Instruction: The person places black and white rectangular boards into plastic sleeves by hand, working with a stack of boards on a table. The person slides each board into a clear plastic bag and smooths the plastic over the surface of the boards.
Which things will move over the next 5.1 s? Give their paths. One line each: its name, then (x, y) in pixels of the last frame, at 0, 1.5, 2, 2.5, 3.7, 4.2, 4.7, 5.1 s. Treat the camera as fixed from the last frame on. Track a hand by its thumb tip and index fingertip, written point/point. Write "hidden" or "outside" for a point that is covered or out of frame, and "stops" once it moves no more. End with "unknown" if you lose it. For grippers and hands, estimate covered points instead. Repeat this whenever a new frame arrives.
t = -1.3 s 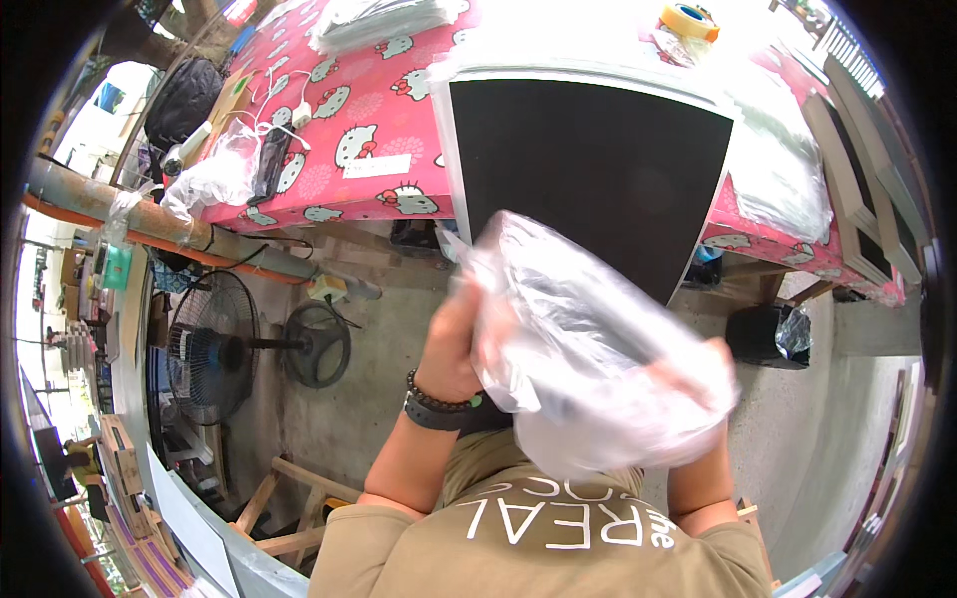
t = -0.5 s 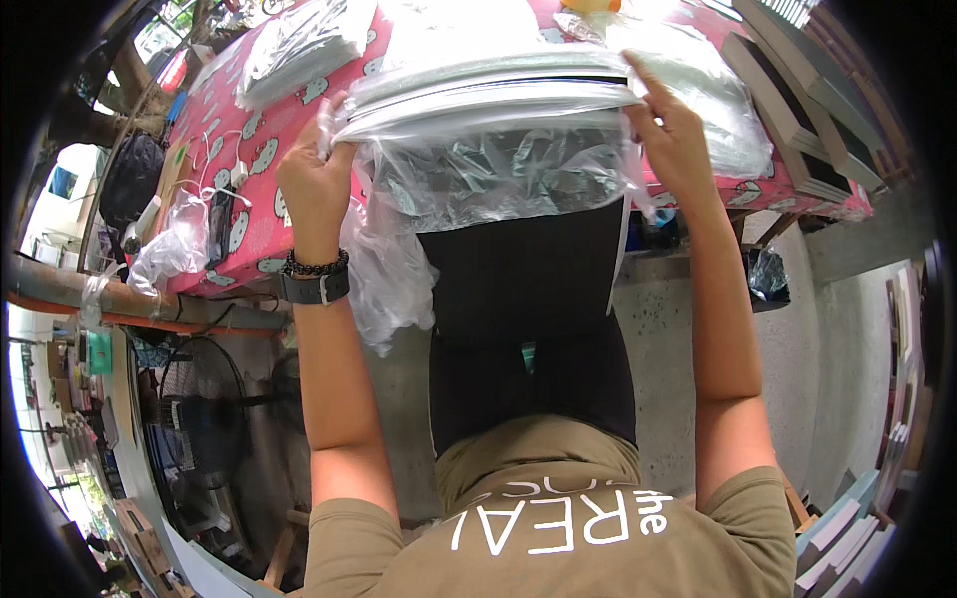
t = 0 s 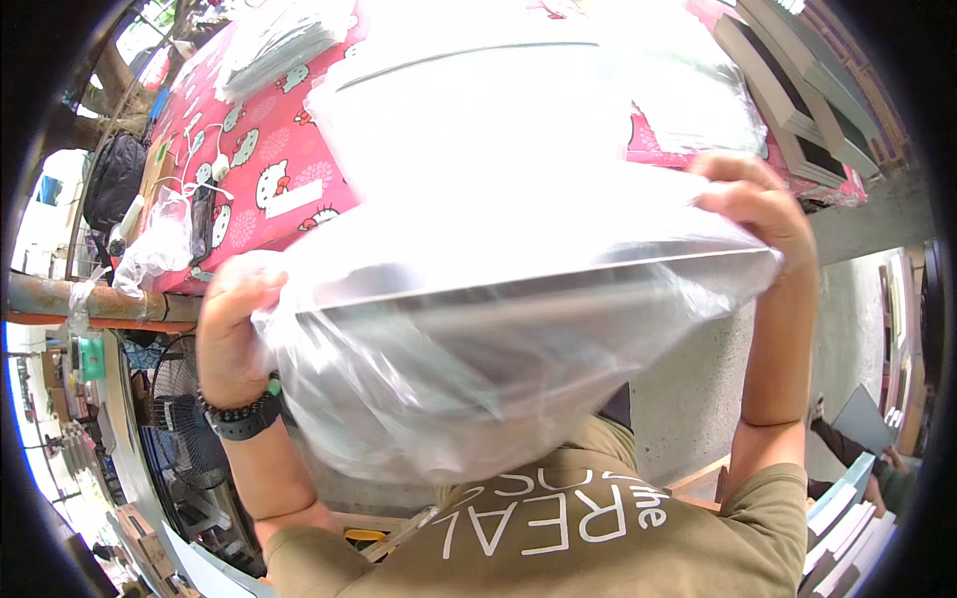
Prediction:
clear plastic sleeve: (508, 329) (557, 480) stops
clear plastic sleeve: hidden hidden hidden (347, 319) (492, 328) (492, 317) (492, 311) (591, 292)
black and white board: (516, 314) (556, 472) stops

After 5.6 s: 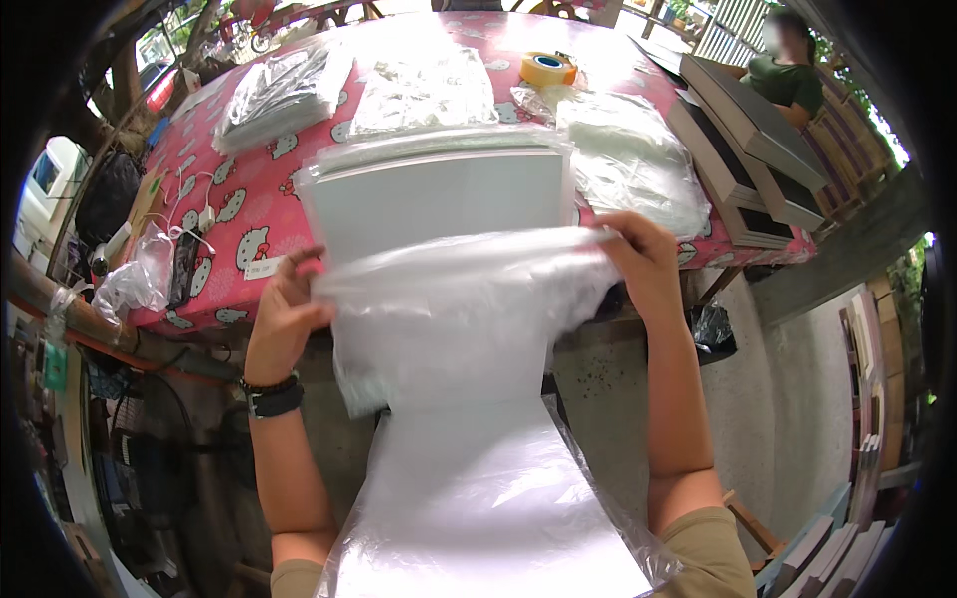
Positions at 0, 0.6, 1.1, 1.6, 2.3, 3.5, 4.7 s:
clear plastic sleeve: (464, 299) (458, 266) (498, 506) (498, 508) (497, 515) stops
clear plastic sleeve: hidden hidden hidden hidden (637, 189) (494, 384) (471, 385)
black and white board: (449, 224) (459, 308) (491, 502) stops
left hand: (319, 293)/(321, 248) (270, 267)/(289, 250) (375, 418)/(379, 427) (373, 401)/(370, 405) (372, 404)/(369, 405) (438, 357)/(439, 356) (408, 357)/(421, 363)
right hand: (594, 245)/(584, 221) (600, 227)/(586, 222) (557, 382)/(554, 380) (600, 269)/(601, 268) (662, 181)/(661, 181) (453, 363)/(469, 363) (452, 371)/(460, 366)

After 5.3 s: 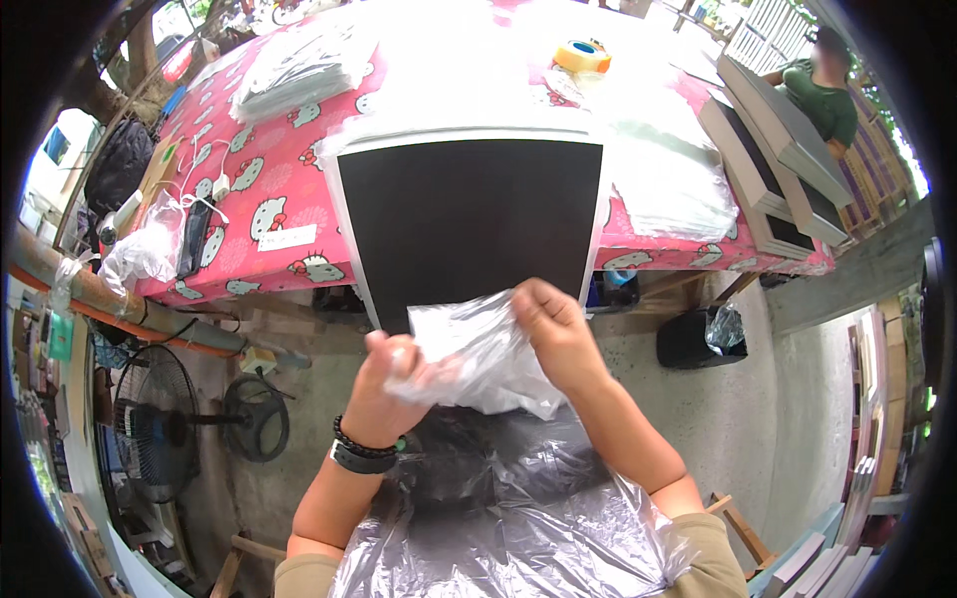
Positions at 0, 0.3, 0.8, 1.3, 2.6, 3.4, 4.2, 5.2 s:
clear plastic sleeve: (476, 356) (493, 351) (489, 382) (503, 364) (538, 390) (447, 351) (484, 308) (519, 462)
black and white board: (471, 232) (471, 232) (471, 232) (471, 232) (471, 232) (471, 232) (492, 327) (505, 454)
left hand: (371, 323)/(408, 374) (347, 332)/(362, 316) (458, 336)/(455, 337) (402, 344)/(409, 352) (377, 421)/(397, 407) (273, 294)/(297, 265) (291, 258)/(308, 251) (298, 362)/(294, 361)
right hand: (532, 299)/(520, 302) (590, 285)/(590, 284) (483, 321)/(490, 321) (609, 259)/(587, 296) (667, 291)/(629, 275) (612, 350)/(586, 324) (621, 227)/(605, 223) (578, 344)/(579, 334)

